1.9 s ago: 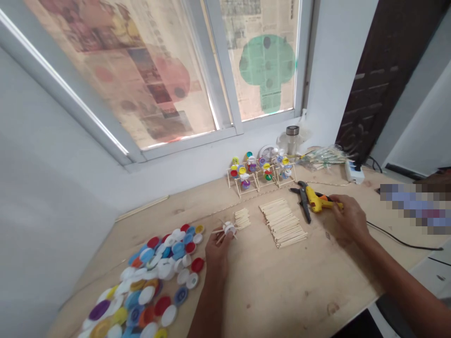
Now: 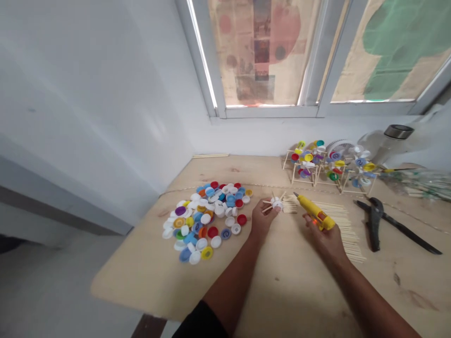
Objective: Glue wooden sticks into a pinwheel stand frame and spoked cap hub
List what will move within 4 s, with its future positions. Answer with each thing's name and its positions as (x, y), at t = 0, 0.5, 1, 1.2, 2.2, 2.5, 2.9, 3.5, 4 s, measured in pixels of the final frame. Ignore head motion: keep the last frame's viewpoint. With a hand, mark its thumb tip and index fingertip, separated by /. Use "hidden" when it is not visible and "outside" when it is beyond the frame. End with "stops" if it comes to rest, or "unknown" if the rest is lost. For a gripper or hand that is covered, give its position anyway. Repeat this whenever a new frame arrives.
yellow hot glue gun: (316, 212) (309, 216) stops
right hand: (306, 218)/(307, 214) (302, 225)/(303, 219) (300, 224)/(304, 225) stops

